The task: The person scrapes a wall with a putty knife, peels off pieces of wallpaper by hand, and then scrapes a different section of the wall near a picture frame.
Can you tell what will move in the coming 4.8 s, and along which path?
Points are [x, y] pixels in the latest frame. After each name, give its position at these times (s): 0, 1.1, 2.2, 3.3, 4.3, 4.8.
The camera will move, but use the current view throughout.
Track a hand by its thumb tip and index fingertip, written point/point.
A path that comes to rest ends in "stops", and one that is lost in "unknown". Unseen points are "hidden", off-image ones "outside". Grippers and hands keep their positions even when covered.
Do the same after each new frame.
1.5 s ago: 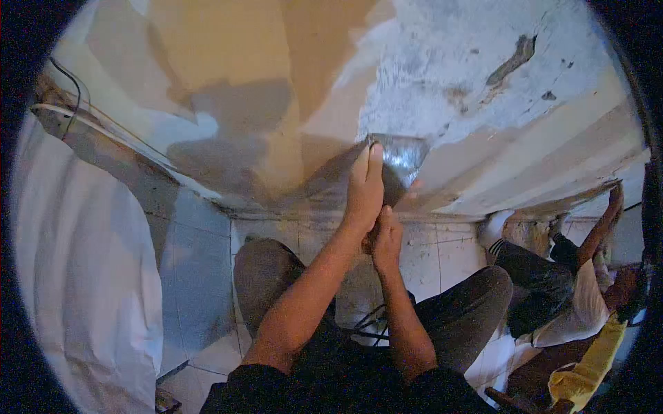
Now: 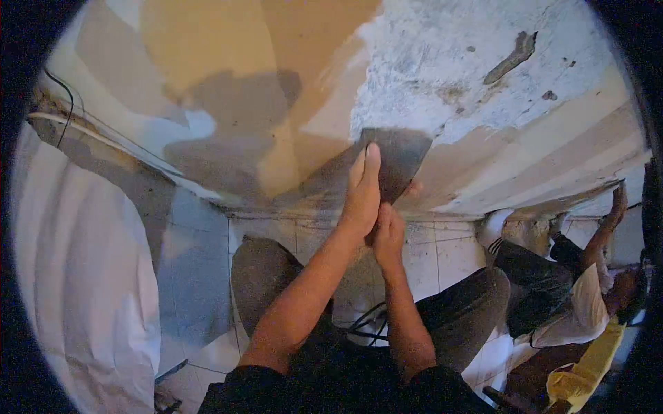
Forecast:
metal putty knife with wooden handle: [394, 176] [408, 184] [374, 152] [382, 145] [366, 159] [380, 163]
left hand: [368, 149]/[384, 152] [378, 160]/[378, 153] [387, 170]/[396, 165] [394, 179]/[388, 151] [394, 199]/[370, 153] [386, 216]/[371, 162]
right hand: [385, 204]/[372, 218] [403, 211]/[394, 223] [434, 128]/[435, 174] [402, 142]/[399, 154] [374, 161]/[381, 166] [403, 194]/[407, 198]

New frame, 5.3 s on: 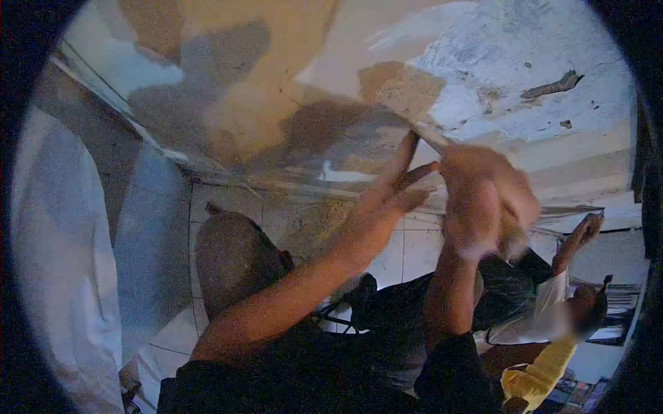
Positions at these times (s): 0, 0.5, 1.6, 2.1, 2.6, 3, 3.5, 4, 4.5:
metal putty knife with wooden handle: [435, 142] hidden [443, 184] [428, 166] [425, 164] [430, 163] [430, 157] [446, 162] [447, 163]
left hand: [431, 192]/[407, 138] [402, 175]/[419, 145] [438, 146]/[427, 132] [435, 129]/[421, 137] [433, 127]/[417, 134] [440, 122]/[424, 129] [434, 121]/[419, 128] [449, 125]/[430, 130] [456, 122]/[440, 128]
right hand: [471, 181]/[454, 164] [415, 279]/[414, 285] [423, 224]/[411, 216] [395, 197]/[371, 202] [401, 194]/[377, 206] [403, 193]/[381, 205] [407, 187]/[383, 199] [417, 198]/[392, 209] [421, 193]/[399, 207]

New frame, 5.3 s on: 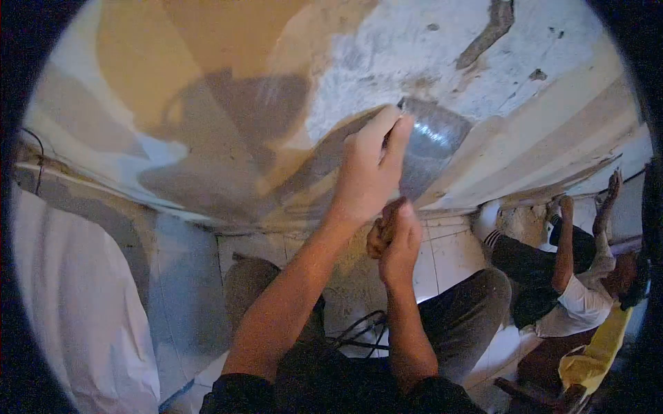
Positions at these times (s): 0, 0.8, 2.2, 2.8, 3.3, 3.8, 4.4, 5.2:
metal putty knife with wooden handle: [418, 166] [410, 181] [411, 175] [410, 183] [554, 194] [549, 301] [469, 261] [481, 257]
left hand: [407, 122]/[398, 134] [399, 137]/[390, 148] [394, 140]/[386, 154] [395, 146]/[387, 162] [417, 173]/[420, 183] [379, 154]/[391, 136] [376, 156]/[391, 156] [436, 226]/[430, 217]
right hand: [406, 207]/[384, 223] [401, 218]/[378, 235] [400, 217]/[384, 231] [398, 219]/[380, 236] [542, 224]/[525, 233] [544, 313]/[536, 316] [484, 299]/[490, 288] [542, 278]/[535, 274]

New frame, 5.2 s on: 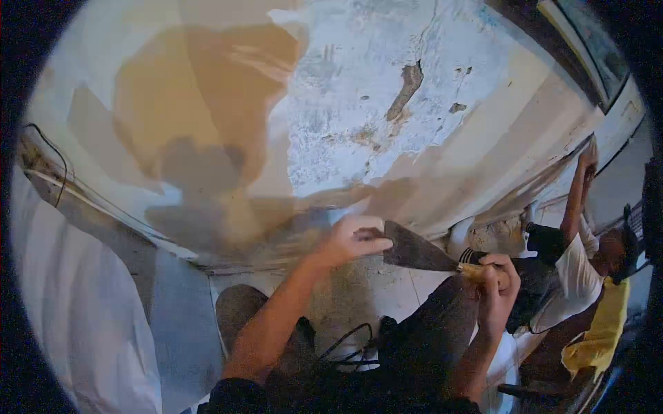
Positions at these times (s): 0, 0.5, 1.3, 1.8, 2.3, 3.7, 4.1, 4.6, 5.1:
metal putty knife with wooden handle: [430, 257] [401, 252] [479, 254] [475, 214] [442, 168] [423, 158] [442, 164] [444, 158] [444, 159]
left hand: [389, 238]/[384, 233] [375, 225]/[374, 211] [365, 201]/[368, 206] [355, 191]/[362, 200] [356, 192]/[361, 203] [370, 197]/[375, 207] [367, 199]/[372, 209] [370, 203]/[373, 214] [374, 206]/[376, 217]
right hand: [490, 264]/[484, 263] [428, 286]/[434, 261] [503, 222]/[516, 205] [573, 206]/[575, 134] [531, 158]/[505, 188] [475, 179]/[468, 195] [502, 200]/[482, 213] [498, 190]/[483, 202] [525, 193]/[498, 206]

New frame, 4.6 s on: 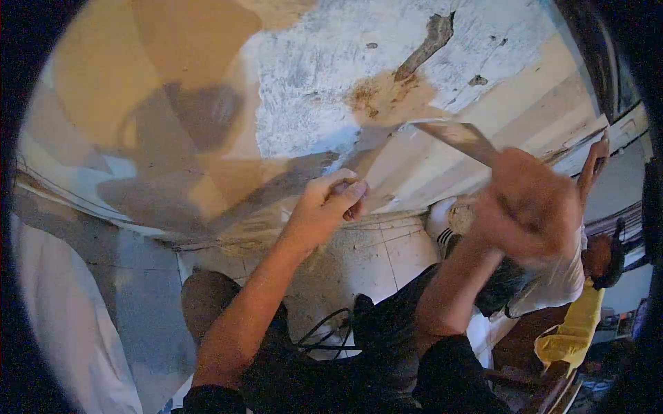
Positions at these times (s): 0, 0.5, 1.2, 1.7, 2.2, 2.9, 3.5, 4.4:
metal putty knife with wooden handle: [477, 145] [474, 145] [472, 148] [482, 150] [487, 150] [494, 144] [477, 139] [476, 149]
right hand: [542, 200]/[515, 207] [570, 210]/[530, 214] [546, 220]/[511, 211] [551, 213]/[527, 233] [543, 182]/[525, 195] [545, 194]/[518, 209] [543, 157]/[517, 188] [552, 193]/[526, 206]

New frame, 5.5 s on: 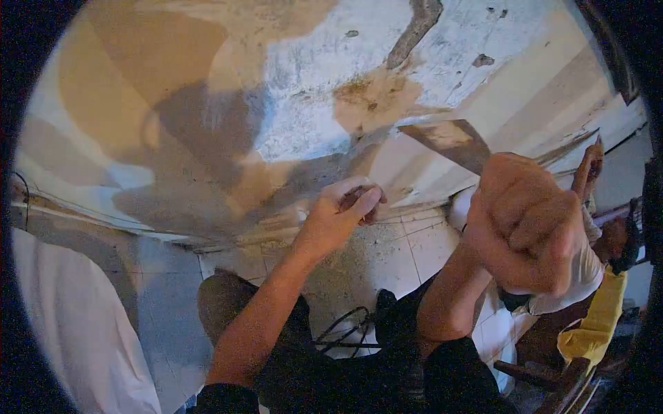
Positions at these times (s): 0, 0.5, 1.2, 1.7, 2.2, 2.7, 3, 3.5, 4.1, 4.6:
metal putty knife with wooden handle: [464, 148] [459, 146] [493, 146] [488, 137] [494, 144] [455, 139] [468, 138] [465, 143] [449, 138] [465, 139]
right hand: [530, 203]/[516, 204] [538, 193]/[507, 203] [551, 221]/[535, 212] [552, 218]/[532, 223] [513, 172]/[527, 162] [478, 167]/[486, 165] [514, 181]/[495, 188] [535, 201]/[514, 209] [501, 180]/[496, 180] [551, 186]/[553, 179]

